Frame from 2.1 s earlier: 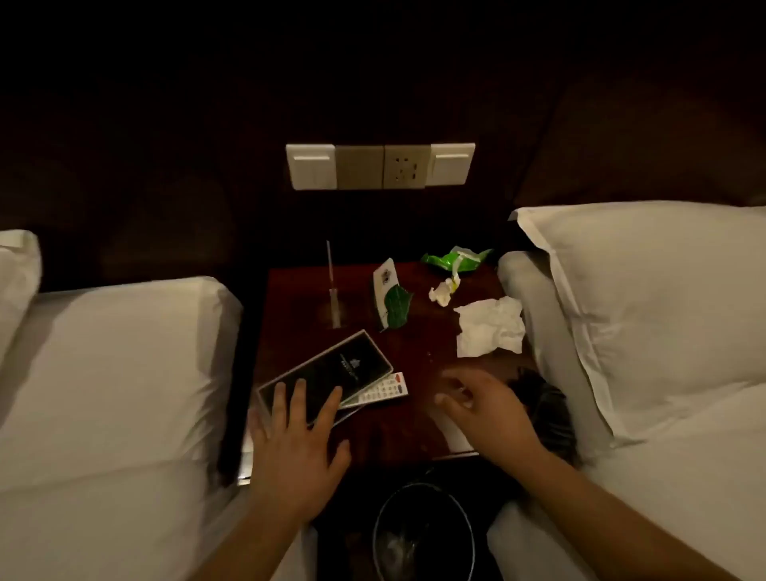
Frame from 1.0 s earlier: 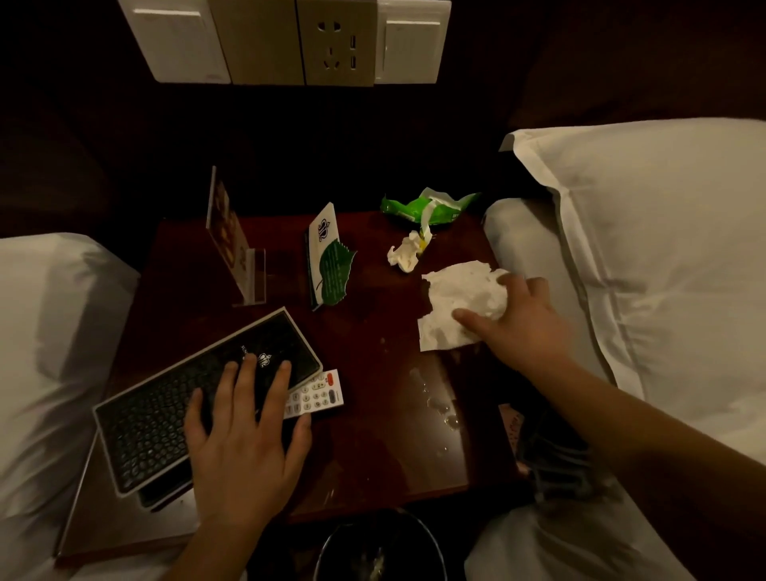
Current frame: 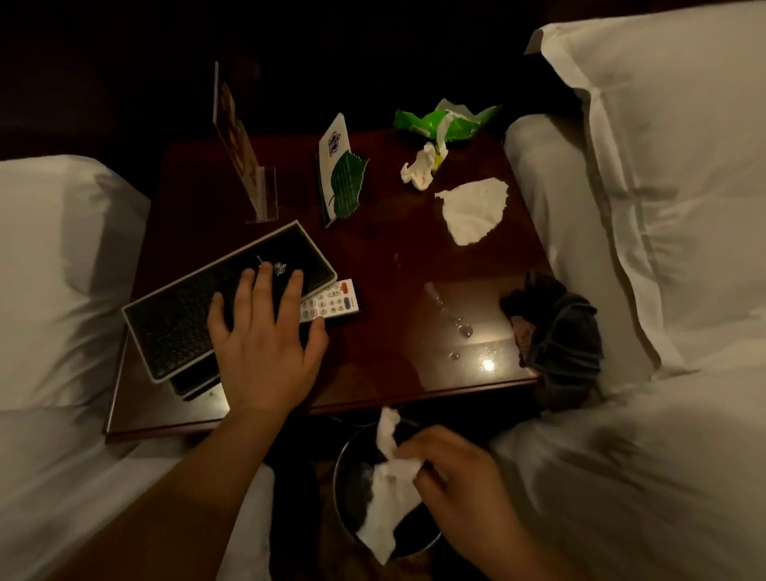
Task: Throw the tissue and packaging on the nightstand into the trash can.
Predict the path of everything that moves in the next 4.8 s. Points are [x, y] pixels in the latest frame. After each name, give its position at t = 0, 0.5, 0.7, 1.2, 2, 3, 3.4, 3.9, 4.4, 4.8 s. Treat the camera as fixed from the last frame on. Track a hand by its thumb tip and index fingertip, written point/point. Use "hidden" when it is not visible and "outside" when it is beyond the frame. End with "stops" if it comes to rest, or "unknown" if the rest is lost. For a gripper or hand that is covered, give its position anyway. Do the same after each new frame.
large white tissue: [390, 494] [384, 474] [377, 482] [377, 482] [377, 482] hidden hidden hidden hidden hidden
small flat white tissue: [474, 208] [474, 208] [474, 208] [468, 209] [383, 386] [372, 459] [372, 459] [372, 459] hidden hidden
crumpled white tissue: [421, 168] [421, 168] [421, 168] [421, 168] [421, 168] [421, 168] [413, 169] [405, 202] [389, 462] [388, 467]
right hand: [415, 465]/[395, 457] [405, 474]/[395, 450] [407, 456]/[399, 438] [461, 223]/[482, 182] [397, 398]/[390, 389] [399, 379]/[390, 366] [412, 167]/[412, 129] [419, 194]/[413, 192] [386, 468]/[384, 468] [402, 468]/[384, 448]

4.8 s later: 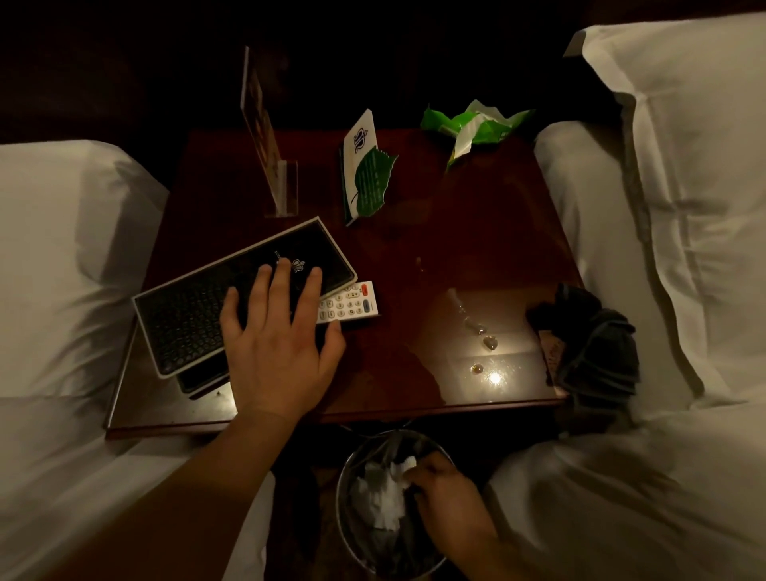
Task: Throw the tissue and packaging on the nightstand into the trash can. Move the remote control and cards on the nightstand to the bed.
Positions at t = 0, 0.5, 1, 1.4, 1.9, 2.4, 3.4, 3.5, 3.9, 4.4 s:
green plastic wrapper: [475, 125] [475, 125] [475, 125] [481, 127] [434, 326] [404, 473] [394, 495] stops
black folder with white remote: [248, 298] [248, 298] [248, 298] [248, 298] [248, 298] [248, 298] [248, 298] [248, 298] [263, 308] [276, 384]
white card with green leaf: [366, 169] [366, 169] [366, 169] [366, 169] [366, 169] [366, 169] [366, 169] [366, 169] [366, 169] [374, 195]
left hand: [328, 318]/[304, 271] [326, 320]/[303, 275] [327, 324]/[304, 276] [328, 321]/[305, 275] [330, 327]/[306, 280] [327, 318]/[304, 273] [283, 316]/[279, 276] [258, 307]/[252, 271] [259, 306]/[227, 258] [273, 378]/[215, 387]
right hand: [412, 485]/[393, 461] [464, 266]/[457, 250] [474, 159]/[438, 108] [469, 156]/[461, 149] [409, 356]/[405, 336] [399, 548]/[379, 530] [375, 367]/[374, 339] [376, 341]/[374, 317] [356, 199]/[410, 188] [402, 212]/[400, 216]

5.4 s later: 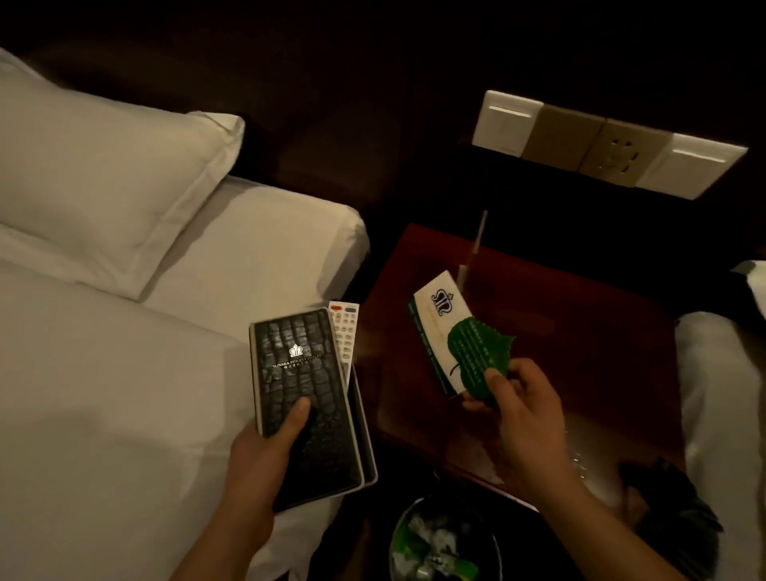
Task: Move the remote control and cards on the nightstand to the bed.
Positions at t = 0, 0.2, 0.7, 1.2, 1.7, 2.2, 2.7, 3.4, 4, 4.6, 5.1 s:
black folder with white remote: [309, 405] [228, 429] outside outside outside outside outside stops
white card with green leaf: [458, 339] [366, 351] [39, 441] outside outside outside outside stops
left hand: [307, 404]/[297, 401] [217, 434]/[217, 431] outside outside outside outside outside outside outside [262, 446]/[244, 380] [399, 362]/[380, 332]
right hand: [490, 372]/[486, 376] [394, 381]/[390, 385] [62, 456]/[52, 468] outside outside outside outside outside outside [330, 429]/[350, 384] [455, 324]/[481, 303]

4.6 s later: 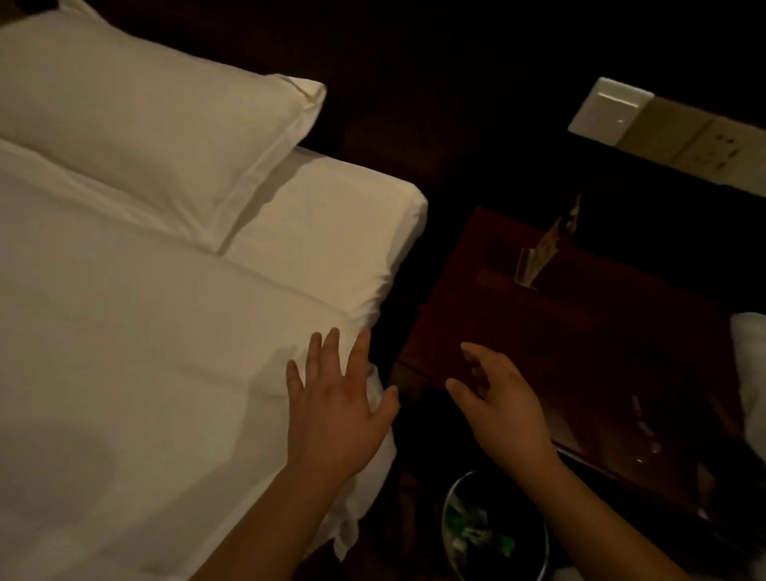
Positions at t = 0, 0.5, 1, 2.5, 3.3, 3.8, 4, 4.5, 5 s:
advertising card in acrylic stand: [547, 248] [547, 248] [549, 241] outside outside outside outside outside outside
left hand: [393, 386]/[362, 327] [477, 332]/[453, 304] [478, 334]/[451, 309] outside outside outside outside outside [71, 467]/[57, 397]
right hand: [449, 378]/[463, 339] [541, 297]/[563, 280] [535, 253]/[540, 251] outside outside outside outside outside [120, 454]/[132, 392]

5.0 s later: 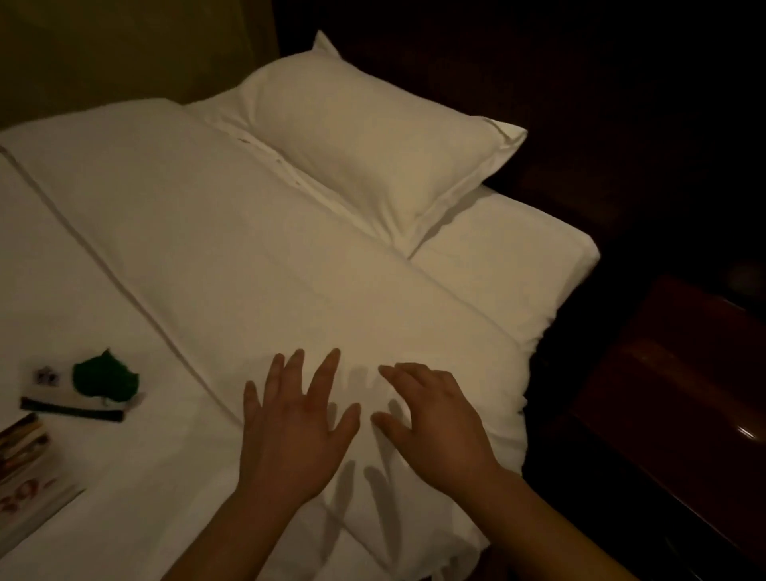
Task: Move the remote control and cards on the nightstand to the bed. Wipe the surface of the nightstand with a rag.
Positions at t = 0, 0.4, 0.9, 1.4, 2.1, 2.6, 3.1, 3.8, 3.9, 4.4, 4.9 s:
left hand: [355, 405]/[331, 345] [575, 438]/[544, 373] outside/[721, 402] [724, 436]/[707, 397] [706, 428]/[693, 397] [711, 428]/[694, 397] [705, 430]/[690, 398] [699, 429]/[687, 398] stops
right hand: [374, 408]/[381, 359] [590, 431]/[595, 380] outside outside outside outside outside outside outside outside outside

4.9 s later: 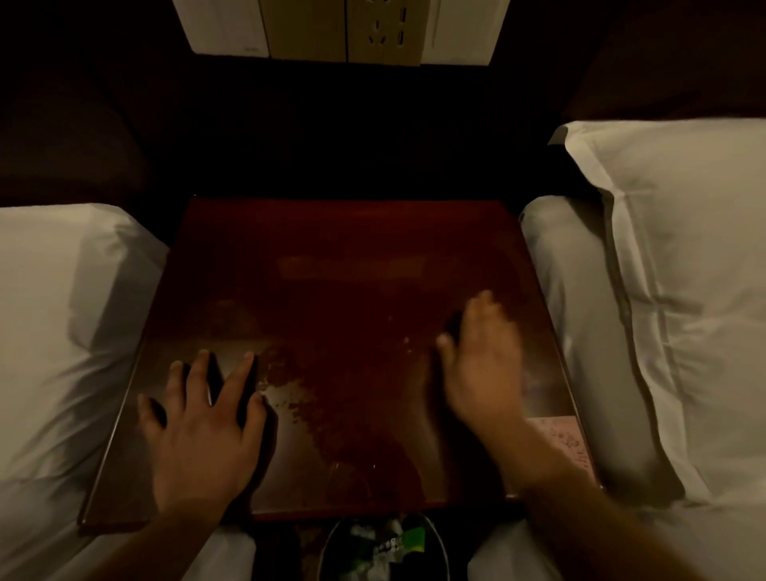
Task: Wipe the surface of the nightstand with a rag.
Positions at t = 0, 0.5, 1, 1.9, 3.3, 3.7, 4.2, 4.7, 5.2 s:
dark rag: [464, 341] [400, 393] [393, 386] [359, 340] [347, 430] [213, 450] [87, 533] outside outside
left hand: [252, 398]/[242, 360] [254, 399]/[243, 360] [253, 398]/[244, 360] [254, 394]/[245, 357] [219, 398]/[229, 369] [144, 448]/[186, 404] [23, 491]/[68, 455] outside outside
right hand: [447, 336]/[478, 301] [383, 413]/[390, 367] [389, 399]/[380, 373] [355, 350]/[347, 322] [346, 433]/[354, 395] [227, 441]/[236, 397] [101, 532]/[108, 498] outside outside

